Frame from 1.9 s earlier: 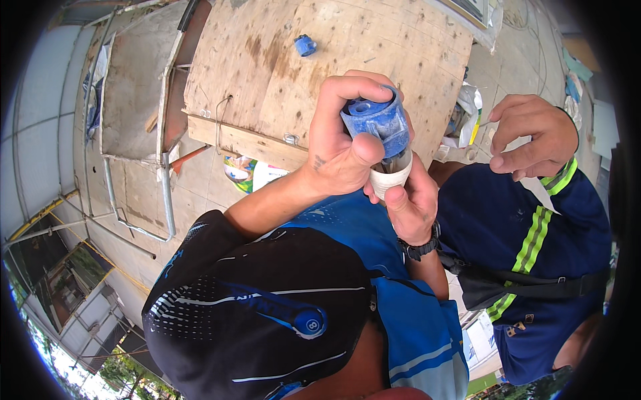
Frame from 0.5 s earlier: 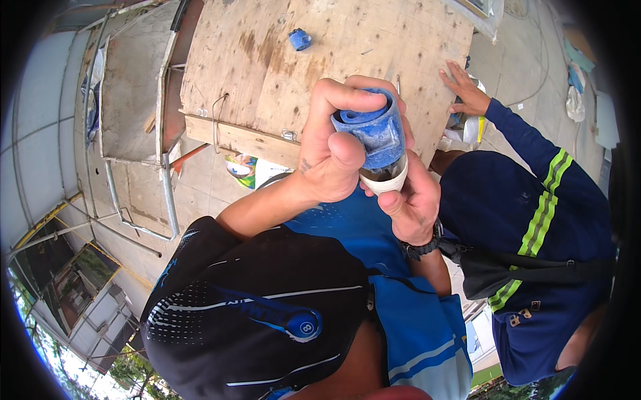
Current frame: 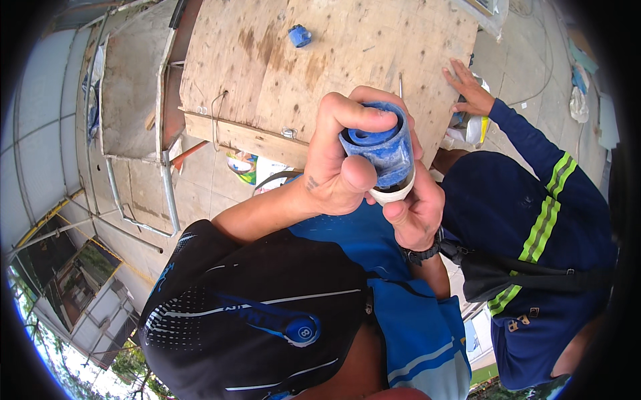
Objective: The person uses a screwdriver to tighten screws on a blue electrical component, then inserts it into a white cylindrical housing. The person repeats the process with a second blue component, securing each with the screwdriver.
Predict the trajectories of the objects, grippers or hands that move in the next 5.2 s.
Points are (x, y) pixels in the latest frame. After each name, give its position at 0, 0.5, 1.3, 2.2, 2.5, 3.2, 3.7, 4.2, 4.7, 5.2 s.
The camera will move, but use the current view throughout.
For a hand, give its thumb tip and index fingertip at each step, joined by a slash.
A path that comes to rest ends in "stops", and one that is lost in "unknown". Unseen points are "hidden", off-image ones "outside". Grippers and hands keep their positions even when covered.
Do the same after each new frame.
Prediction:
blue socket connector insert: (380, 143) (382, 143) (380, 123) (310, 56) (299, 54) (346, 139) (366, 176) (377, 184) (380, 180) (385, 182)
white cylindrical housing with cable: (393, 192) (394, 193) (391, 159) (341, 95) (332, 99) hidden hidden hidden hidden hidden
orange-handled screwdriver: (401, 87) (401, 87) (401, 87) (401, 87) (410, 121) (491, 234) (540, 232) (512, 245) (463, 269) (473, 258)
left hand: (339, 195)/(390, 115) (339, 206)/(392, 123) (395, 185)/(381, 88) (341, 58)/(310, 42) (337, 68)/(298, 36) (372, 155)/(350, 106) (378, 190)/(378, 141) (384, 178)/(391, 152) (384, 171)/(396, 147) (380, 176)/(402, 153)
right hand: (387, 213)/(389, 142) (386, 211)/(388, 140) (386, 164)/(390, 129) (345, 123)/(357, 140) (389, 126)/(400, 123) (457, 191)/(486, 145) unknown

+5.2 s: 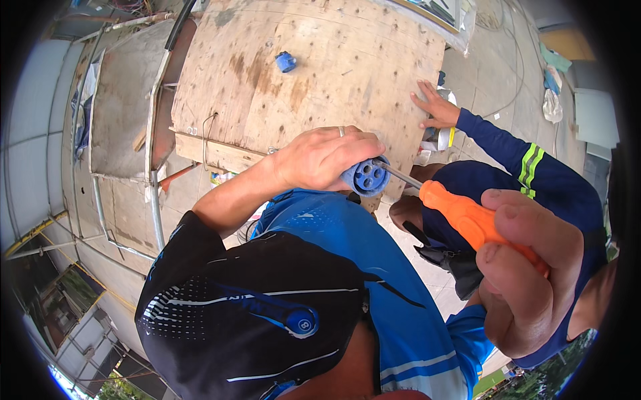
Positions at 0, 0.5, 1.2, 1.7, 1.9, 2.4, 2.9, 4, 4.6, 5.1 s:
blue socket connector insert: (368, 176) (361, 162) (344, 147) (337, 145) (334, 148) (329, 147) (324, 144) (324, 148) (310, 156) (315, 140)
orange-handled screwdriver: (453, 208) (443, 188) (454, 162) (462, 143) (448, 135) (467, 177) (475, 209) (483, 208) (435, 190) (429, 201)
left hand: (363, 175)/(380, 146) (361, 175)/(372, 134) (345, 164)/(350, 121) (338, 163)/(344, 125) (334, 166)/(341, 128) (330, 164)/(336, 128) (328, 161)/(330, 125) (327, 164)/(330, 128) (311, 170)/(320, 139) (319, 155)/(327, 123)
right hand: (458, 303)/(482, 248) (447, 230)/(473, 153) (430, 184)/(418, 130) (421, 151)/(422, 120) (420, 147)/(423, 117) (408, 157)/(416, 131) (397, 166)/(405, 134) (395, 165)/(417, 134) (381, 177)/(394, 151) (386, 167)/(403, 144)

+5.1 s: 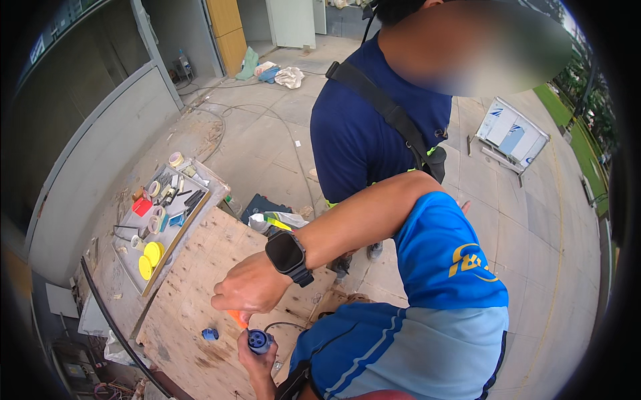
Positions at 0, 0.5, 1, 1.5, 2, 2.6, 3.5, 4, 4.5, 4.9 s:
blue socket connector insert: (258, 341) (280, 336) (275, 338) (276, 330) (283, 332) (278, 330) (283, 332) (285, 333) (290, 324) (275, 321)
orange-handled screwdriver: (238, 317) (288, 308) (289, 307) (286, 311) (299, 307) (296, 304) (299, 303) (293, 309) (292, 301) (280, 285)
left hand: (273, 340)/(245, 331) (288, 344)/(272, 323) (282, 345)/(270, 324) (285, 337)/(267, 318) (290, 338)/(273, 323) (287, 336)/(272, 320) (292, 339)/(275, 322) (294, 342)/(279, 323) (295, 337)/(280, 316) (287, 329)/(267, 312)
right hand: (250, 319)/(236, 306) (299, 313)/(297, 295) (301, 313)/(285, 310) (313, 307)/(298, 306) (308, 308)/(292, 307) (307, 306)/(295, 302) (306, 309)/(287, 307) (311, 301)/(292, 304) (312, 291)/(294, 298) (301, 278)/(276, 279)

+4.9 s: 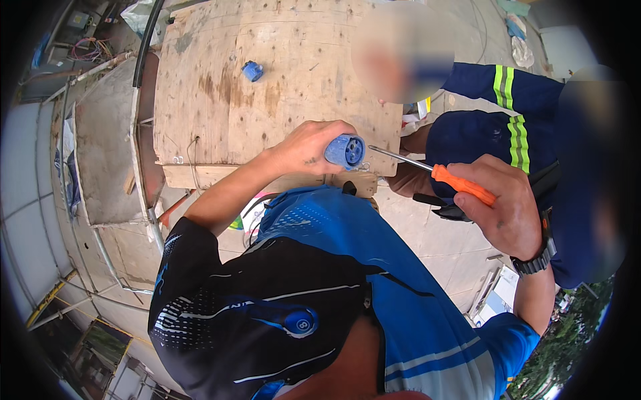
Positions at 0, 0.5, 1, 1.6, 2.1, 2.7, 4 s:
blue socket connector insert: (346, 151) (328, 155) (357, 166) (370, 163) (363, 159) (362, 166) (355, 155)
orange-handled screwdriver: (443, 174) (418, 191) (406, 186) (434, 177) (417, 168) (411, 187) (406, 180)
left hand: (341, 169)/(354, 137) (338, 173)/(338, 133) (351, 181)/(366, 149) (359, 175)/(375, 147) (365, 170)/(372, 137) (350, 175)/(370, 152) (345, 162)/(360, 141)
right hand: (460, 201)/(454, 170) (463, 228)/(446, 196) (437, 214)/(425, 195) (460, 204)/(459, 168) (441, 200)/(447, 161) (437, 205)/(421, 186) (422, 189)/(417, 169)

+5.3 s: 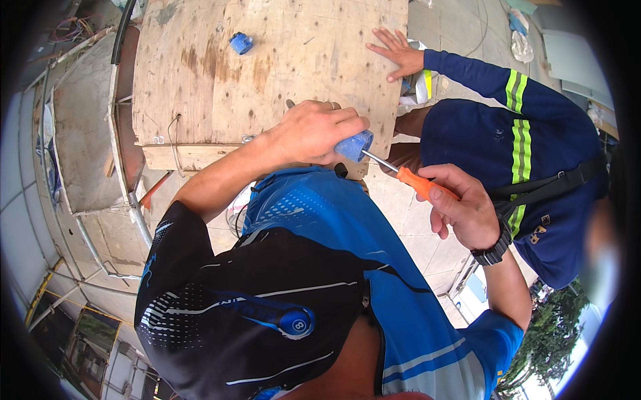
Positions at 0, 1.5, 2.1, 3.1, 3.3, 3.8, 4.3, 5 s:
blue socket connector insert: (355, 144) (348, 139) (350, 138) (357, 153) (355, 157) (352, 163) (349, 141) (341, 149)
white cylindrical housing with cable: hidden hidden (323, 131) (335, 145) (333, 153) (332, 158) (330, 128) (311, 124)
orange-handled screwdriver: (411, 178) (420, 179) (429, 166) (418, 191) (413, 196) (406, 201) (401, 187) (385, 197)
left hand: (340, 148)/(362, 126) (346, 152)/(359, 116) (332, 161)/(353, 120) (341, 180)/(350, 131) (338, 186)/(345, 138) (330, 189)/(341, 144) (337, 170)/(343, 102) (323, 112)/(329, 113)
right hand: (427, 200)/(427, 170) (441, 226)/(465, 183) (453, 194)/(471, 159) (433, 209)/(438, 187) (426, 218)/(425, 193) (425, 220)/(420, 204) (414, 204)/(417, 179) (391, 216)/(396, 196)

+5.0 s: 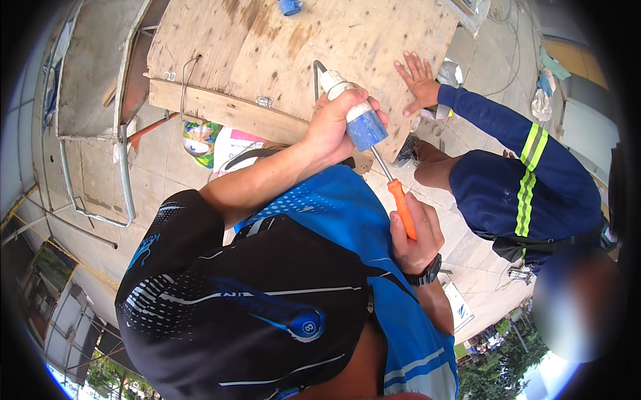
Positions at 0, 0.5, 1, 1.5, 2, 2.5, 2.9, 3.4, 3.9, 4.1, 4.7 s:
blue socket connector insert: (367, 130) (370, 132) (371, 129) (370, 124) (367, 113) (366, 110) (362, 101) (360, 99) (357, 97) (354, 94) (349, 86)
white cylindrical housing with cable: (344, 96) (348, 95) (348, 93) (346, 86) (345, 80) (344, 76) (339, 69) (337, 67) (332, 66) (331, 63) (321, 58)
orange-handled screwdriver: (397, 191) (398, 191) (401, 188) (398, 185) (394, 173) (392, 167) (392, 155) (389, 153) (393, 152) (388, 156) (392, 145)
left hand: (361, 88)/(364, 92) (360, 89)/(367, 91) (358, 82)/(371, 93) (362, 83)/(369, 89) (367, 81)/(365, 84) (365, 75)/(364, 78) (362, 69)/(359, 72) (358, 66)/(357, 70) (356, 63)/(355, 67) (351, 61)/(352, 65) (343, 52)/(348, 61)
right hand: (395, 213)/(409, 193) (394, 213)/(409, 194) (399, 209)/(413, 191) (397, 203)/(407, 183) (394, 193)/(404, 172) (390, 189)/(407, 167) (400, 177)/(407, 152) (397, 174)/(402, 151) (396, 174)/(398, 153) (405, 164)/(397, 150) (408, 160)/(413, 137)

